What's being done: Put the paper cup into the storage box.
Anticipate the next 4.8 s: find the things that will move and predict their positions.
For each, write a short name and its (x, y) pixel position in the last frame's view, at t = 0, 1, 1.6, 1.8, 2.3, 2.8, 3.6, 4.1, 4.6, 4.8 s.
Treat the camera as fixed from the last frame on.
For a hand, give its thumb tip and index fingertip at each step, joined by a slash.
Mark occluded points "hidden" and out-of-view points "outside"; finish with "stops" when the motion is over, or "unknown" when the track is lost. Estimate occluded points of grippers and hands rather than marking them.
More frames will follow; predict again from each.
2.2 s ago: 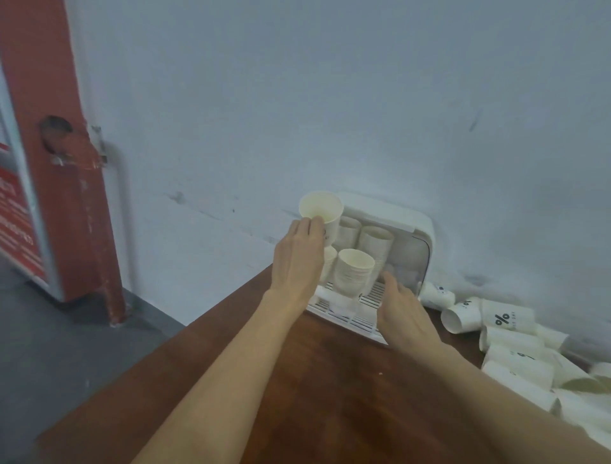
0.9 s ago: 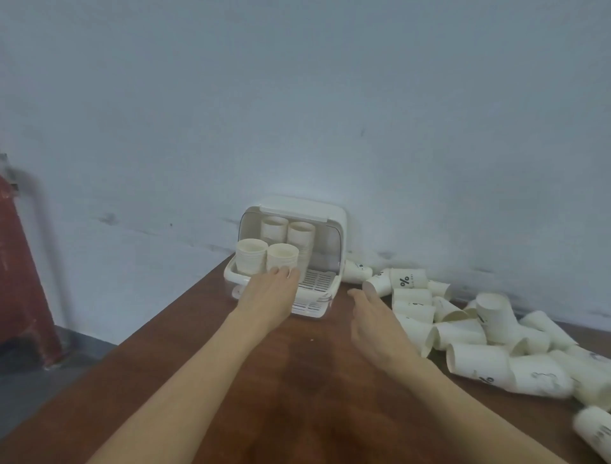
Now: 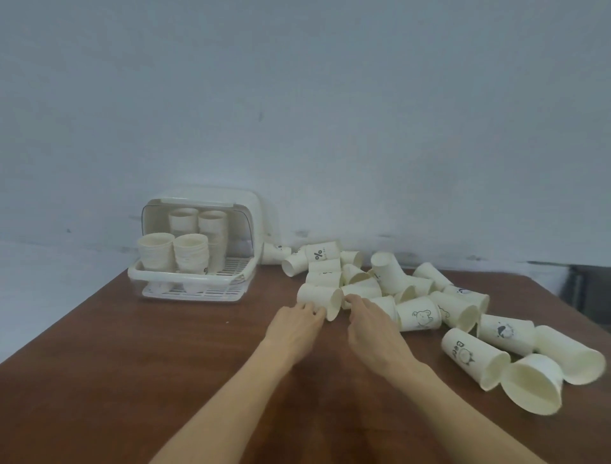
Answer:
paper cup with smiley print: (320, 299) (321, 297) (349, 323) (342, 321) (329, 320) (254, 299) (162, 279) (171, 280) (169, 281) (152, 272)
paper cup with deer print: (475, 358) (475, 358) (471, 350) (468, 344) (423, 323) (338, 308) (216, 231) (198, 224) (201, 243) (201, 245)
left hand: (309, 321)/(318, 308) (306, 322)/(315, 309) (346, 347)/(343, 344) (342, 345)/(338, 346) (329, 346)/(328, 342) (250, 323)/(249, 320) (161, 305)/(158, 297) (165, 309)/(165, 298) (165, 303)/(167, 297) (146, 288)/(150, 284)
right hand: (356, 319)/(344, 291) (403, 349)/(392, 322) (469, 369)/(499, 364) (460, 363)/(477, 360) (423, 351)/(422, 342) (333, 332)/(332, 325) (210, 242)/(210, 244) (201, 237)/(199, 237) (195, 258)/(199, 250) (204, 257)/(204, 249)

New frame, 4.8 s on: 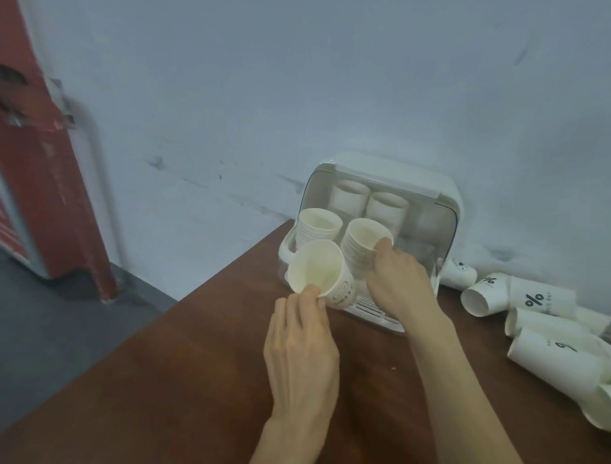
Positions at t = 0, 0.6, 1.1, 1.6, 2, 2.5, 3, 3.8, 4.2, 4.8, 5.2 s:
paper cup with smiley print: (322, 274) (311, 190) (320, 214) (320, 220) stops
left hand: (317, 301)/(319, 293) (295, 207)/(301, 197) (296, 226)/(308, 211) (308, 230)/(307, 224) (336, 244)/(337, 216) (443, 362)/(448, 307) outside outside outside outside outside
right hand: (380, 262)/(379, 250) (372, 252)/(367, 239) (377, 247)/(370, 235) (373, 251)/(368, 224) (394, 276)/(385, 244) (537, 392)/(526, 328) outside outside outside outside outside

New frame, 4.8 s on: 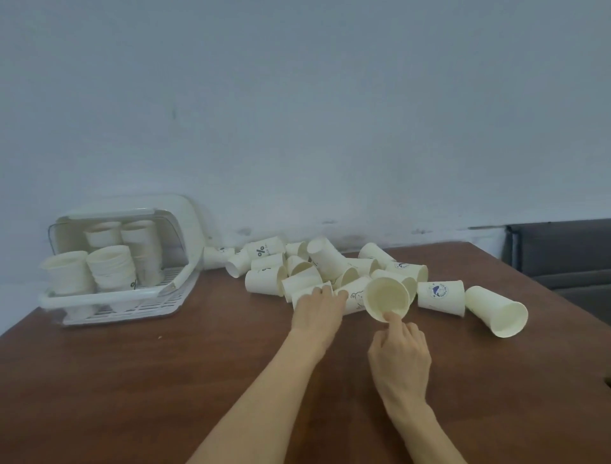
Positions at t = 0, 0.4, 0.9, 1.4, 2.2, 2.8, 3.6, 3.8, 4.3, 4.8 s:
paper cup with line drawing: (388, 298) (386, 302) (386, 302) (383, 303) (241, 296) (156, 280) (100, 243) (95, 227) (95, 234) (101, 255)
paper cup with percent sign: (309, 295) (302, 294) (298, 286) (293, 301) (170, 320) (98, 315) (32, 276) (26, 276) (32, 274) (27, 266)
left hand: (324, 307)/(338, 289) (320, 304)/(329, 287) (293, 309)/(308, 291) (286, 345)/(286, 325) (147, 337)/(138, 331) (67, 325)/(54, 326) (4, 276)/outside outside (14, 290)/outside (8, 281)/outside
right hand: (388, 343)/(388, 323) (387, 343)/(386, 325) (386, 346)/(386, 327) (383, 342)/(383, 328) (237, 311)/(243, 312) (148, 295)/(159, 295) (93, 248)/(104, 261) (90, 231)/(102, 244) (92, 233)/(102, 244) (111, 262)/(110, 263)

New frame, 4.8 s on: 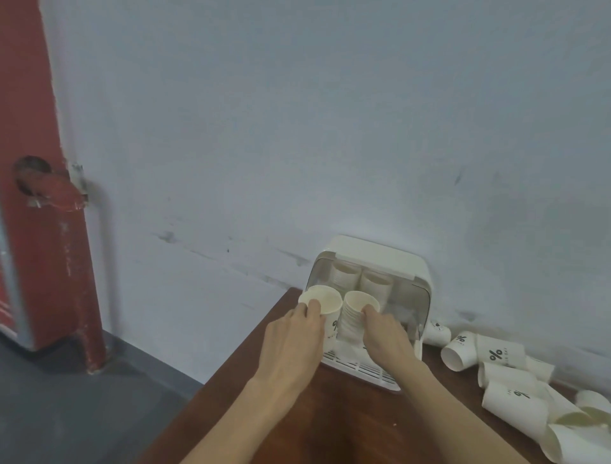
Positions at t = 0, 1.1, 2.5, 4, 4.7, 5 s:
paper cup with percent sign: (323, 308) (329, 290) (323, 298) stops
left hand: (317, 324)/(312, 322) (312, 294)/(322, 280) (425, 382)/(430, 348) outside/(599, 461) (561, 463)/(562, 446) (536, 438)/(562, 406)
right hand: (373, 322)/(368, 321) (365, 339)/(366, 311) (474, 423)/(481, 378) outside outside outside

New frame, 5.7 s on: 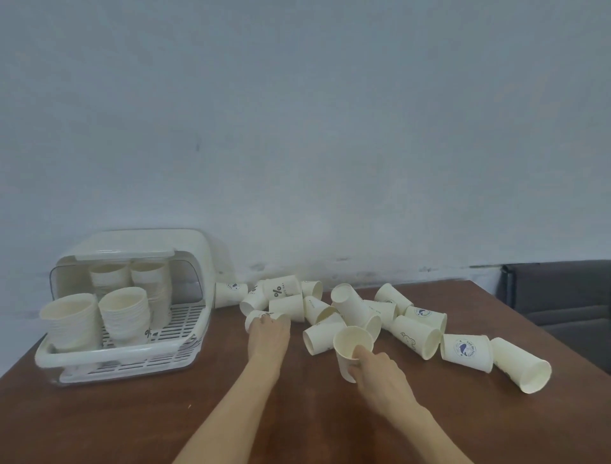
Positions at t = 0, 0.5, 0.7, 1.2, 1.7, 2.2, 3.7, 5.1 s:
paper cup with bear drawing: (353, 351) (336, 355) (325, 356) (290, 355) (220, 358) (148, 356) (119, 299) (125, 306)
paper cup with black mark: (264, 320) (270, 328) (265, 343) (233, 357) (180, 358) (118, 368) (78, 284) (76, 305)
left hand: (267, 334)/(277, 324) (252, 350)/(262, 331) (246, 355)/(255, 339) (210, 403)/(209, 392) (153, 398)/(142, 398) (78, 412)/(65, 414) (25, 318)/(10, 319) (59, 323)/(69, 306)
right hand: (355, 362)/(360, 364) (339, 363)/(345, 365) (330, 361)/(337, 361) (298, 357)/(307, 364) (233, 361)/(244, 367) (160, 360)/(172, 364) (136, 318)/(132, 314) (154, 326)/(141, 303)

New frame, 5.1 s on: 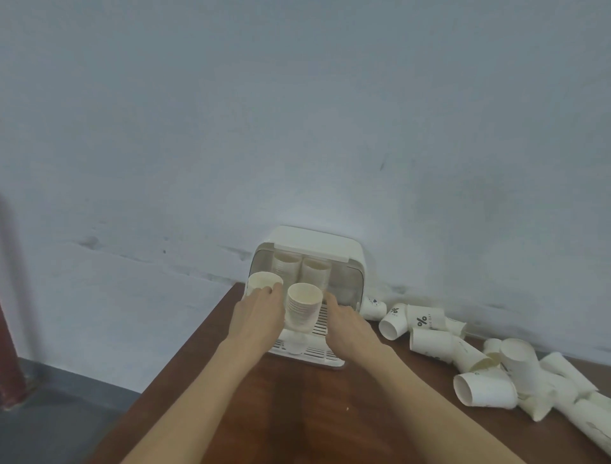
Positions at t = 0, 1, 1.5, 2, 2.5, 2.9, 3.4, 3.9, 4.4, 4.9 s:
paper cup with small drawing: (587, 421) (587, 421) (587, 421) (587, 421) (587, 421) (587, 421) (600, 431) (604, 455) (605, 451) (567, 425)
left hand: (274, 300)/(279, 288) (442, 377)/(436, 352) (555, 434)/(545, 409) outside outside outside outside outside outside (593, 461)/(586, 446)
right hand: (339, 326)/(326, 301) (473, 402)/(462, 376) outside/(579, 426) outside outside outside outside outside outside outside

